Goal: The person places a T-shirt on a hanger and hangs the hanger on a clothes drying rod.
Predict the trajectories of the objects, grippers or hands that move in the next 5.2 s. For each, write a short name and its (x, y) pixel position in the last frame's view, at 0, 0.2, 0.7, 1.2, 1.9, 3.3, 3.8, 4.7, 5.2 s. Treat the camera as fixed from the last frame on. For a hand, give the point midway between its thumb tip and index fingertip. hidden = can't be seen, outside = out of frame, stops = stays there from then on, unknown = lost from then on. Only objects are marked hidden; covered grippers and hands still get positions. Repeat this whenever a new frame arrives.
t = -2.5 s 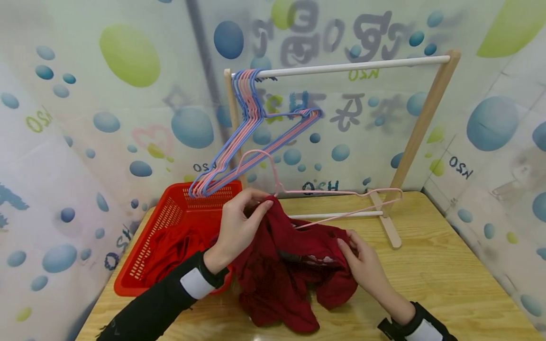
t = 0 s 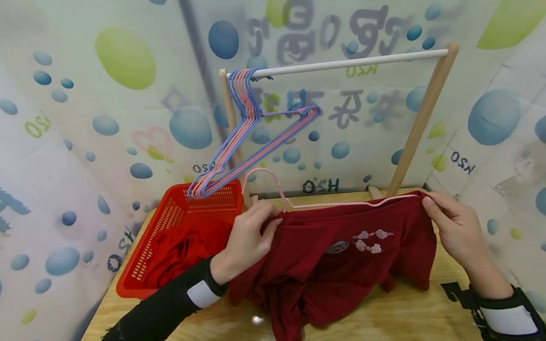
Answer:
dark red T-shirt: (333, 263) (329, 263) (327, 266) (323, 273) (318, 276) (319, 277) (319, 279) (316, 280) (314, 279)
pink clothes hanger: (289, 205) (291, 205) (295, 204) (297, 205) (300, 206) (304, 209) (306, 211) (311, 213) (315, 216)
left hand: (288, 220) (291, 220) (294, 216) (294, 215) (298, 216) (302, 219) (304, 220) (308, 223) (311, 224)
right hand: (428, 201) (424, 202) (409, 206) (394, 212) (377, 219) (359, 222) (350, 222) (342, 224) (335, 224)

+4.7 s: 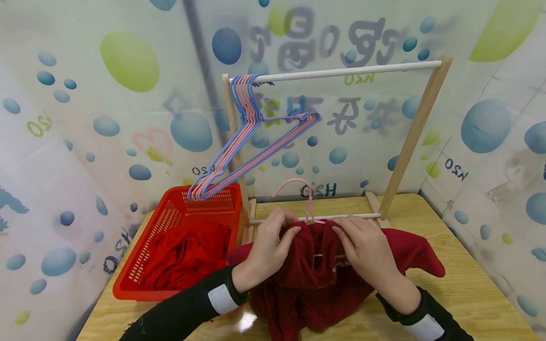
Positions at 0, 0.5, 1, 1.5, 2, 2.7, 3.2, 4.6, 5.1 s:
pink clothes hanger: (310, 216) (313, 218) (318, 219) (341, 214) (354, 214) (364, 212) (376, 212) (383, 209) (375, 210)
left hand: (307, 225) (309, 227) (314, 227) (311, 225) (268, 228) (260, 232) (264, 229) (262, 226) (272, 218)
right hand: (340, 226) (333, 227) (336, 227) (354, 224) (367, 224) (374, 224) (378, 225) (392, 218) (382, 221)

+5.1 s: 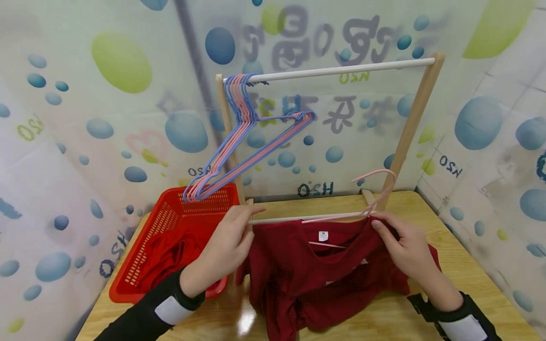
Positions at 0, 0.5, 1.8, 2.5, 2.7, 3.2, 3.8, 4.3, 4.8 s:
pink clothes hanger: (371, 208) (339, 214) (312, 203) (297, 194) (297, 194) (294, 192) (298, 194) (303, 196) (308, 200)
left hand: (268, 219) (279, 234) (260, 234) (251, 230) (251, 230) (249, 229) (251, 230) (255, 230) (262, 227)
right hand: (378, 220) (351, 224) (378, 224) (400, 227) (406, 227) (414, 228) (412, 223) (370, 224) (373, 226)

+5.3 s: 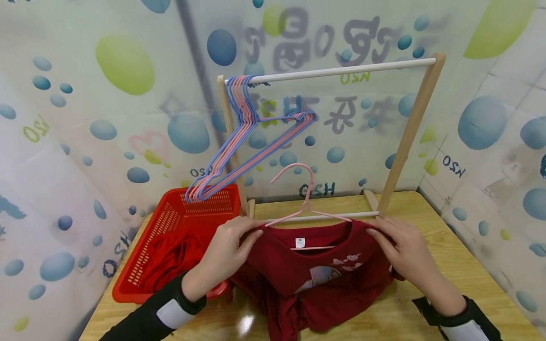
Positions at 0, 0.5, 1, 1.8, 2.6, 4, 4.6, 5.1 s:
dark red T-shirt: (316, 277) (315, 271) (316, 271) (316, 272) (322, 270) (331, 269) (336, 263) (353, 246)
pink clothes hanger: (306, 204) (296, 202) (290, 199) (299, 203) (334, 199) (350, 194) (345, 188) (365, 162)
left hand: (271, 230) (263, 227) (258, 226) (265, 229) (261, 234) (243, 231) (238, 223) (225, 226)
right hand: (374, 230) (386, 226) (403, 231) (380, 226) (399, 222) (411, 224) (411, 226) (427, 215)

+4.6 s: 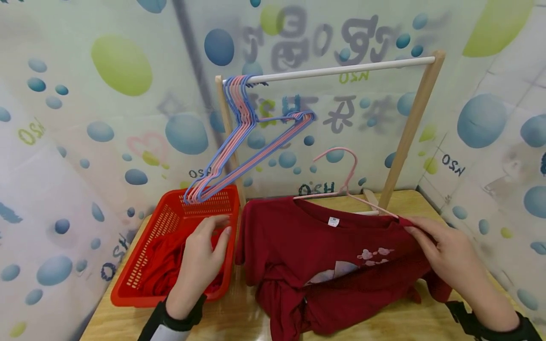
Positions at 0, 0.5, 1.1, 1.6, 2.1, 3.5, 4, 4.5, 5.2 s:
dark red T-shirt: (337, 263) (354, 247) (370, 217) (383, 199) (382, 197) (377, 200) (385, 198) stops
pink clothes hanger: (345, 189) (364, 162) (394, 130) (412, 108) (403, 100) (390, 105) stops
left hand: (237, 224) (225, 227) (226, 231) (227, 230) (226, 232) (215, 232) (211, 233) stops
right hand: (412, 226) (427, 214) (447, 186) (466, 166) (458, 155) (410, 143) (338, 150) (269, 161) (238, 150)

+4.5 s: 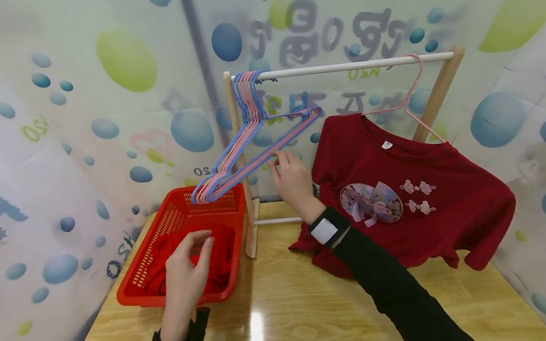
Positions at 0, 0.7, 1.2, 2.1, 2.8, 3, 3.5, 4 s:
blue clothes hanger: (264, 123) (262, 126) (263, 126) (282, 127) (297, 124) (304, 132) (327, 166) (333, 195)
right hand: (278, 159) (246, 149) (246, 149) (269, 136) (290, 134) (299, 148) (326, 191) (342, 224)

